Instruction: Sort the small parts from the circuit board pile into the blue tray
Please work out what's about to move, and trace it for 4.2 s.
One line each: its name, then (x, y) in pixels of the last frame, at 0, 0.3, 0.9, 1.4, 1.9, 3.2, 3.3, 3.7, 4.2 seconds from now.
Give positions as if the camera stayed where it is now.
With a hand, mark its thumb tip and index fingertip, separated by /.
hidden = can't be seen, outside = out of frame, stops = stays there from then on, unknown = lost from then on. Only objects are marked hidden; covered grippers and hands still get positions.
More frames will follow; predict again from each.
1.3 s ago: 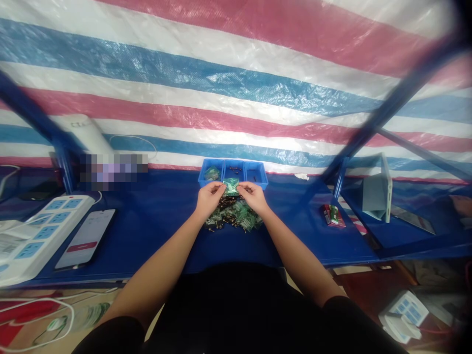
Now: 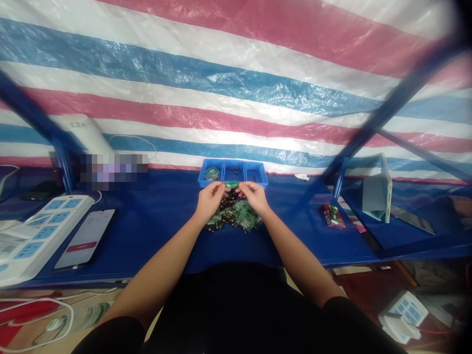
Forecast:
small green circuit board: (232, 185) (231, 187) (232, 186) (232, 185) (231, 185) (212, 173) stops
left hand: (225, 186)/(227, 186) (227, 189)/(228, 187) (228, 189)/(225, 185) (225, 188)/(228, 185) (228, 191)/(229, 190) (226, 198)/(228, 194) (227, 199)/(229, 195) (229, 199)/(230, 198) (230, 195)/(230, 196)
right hand: (241, 184)/(237, 186) (238, 188)/(237, 186) (238, 188)/(240, 183) (242, 184)/(237, 184) (238, 189)/(237, 188) (234, 200)/(230, 196) (234, 200)/(230, 198) (235, 200)/(229, 195) (235, 194)/(232, 193)

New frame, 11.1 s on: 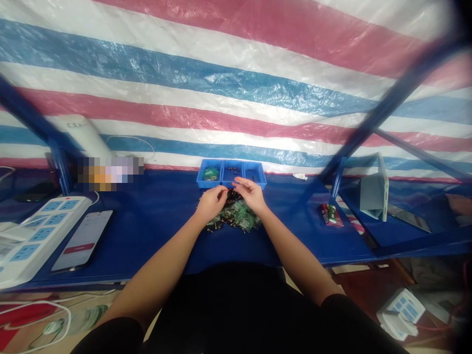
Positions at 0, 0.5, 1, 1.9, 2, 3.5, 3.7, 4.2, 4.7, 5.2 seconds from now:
left hand: (226, 193)/(229, 192) (212, 187)/(216, 185) (213, 187)/(217, 185) (218, 190)/(222, 187) (226, 193)/(229, 190) (229, 194)/(231, 195) (226, 192)/(226, 196) (228, 193)/(228, 194) stops
right hand: (237, 187)/(236, 178) (232, 193)/(228, 190) (225, 190)/(224, 191) (233, 188)/(233, 190) (233, 189)/(233, 190) (232, 196)/(233, 190) (232, 195)/(232, 190) stops

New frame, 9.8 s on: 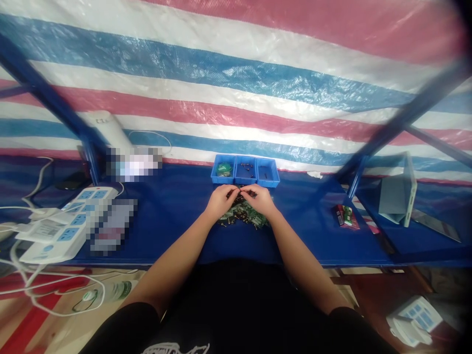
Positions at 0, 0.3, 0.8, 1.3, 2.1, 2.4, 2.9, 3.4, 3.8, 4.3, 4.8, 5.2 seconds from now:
tiny dark component: (240, 190) (240, 188) (239, 188) (241, 188) (241, 188) (242, 190) (243, 188) (242, 188) (241, 187) (270, 174) hidden hidden
right hand: (243, 193)/(240, 190) (245, 192)/(242, 189) (244, 192)/(241, 189) (244, 192)/(242, 188) (245, 192)/(242, 189) (244, 193)/(242, 191) (243, 191)/(242, 192) (245, 191)/(243, 189) (245, 191)/(242, 189) (273, 176)/(273, 172) (254, 192)/(253, 190) (254, 194)/(251, 191)

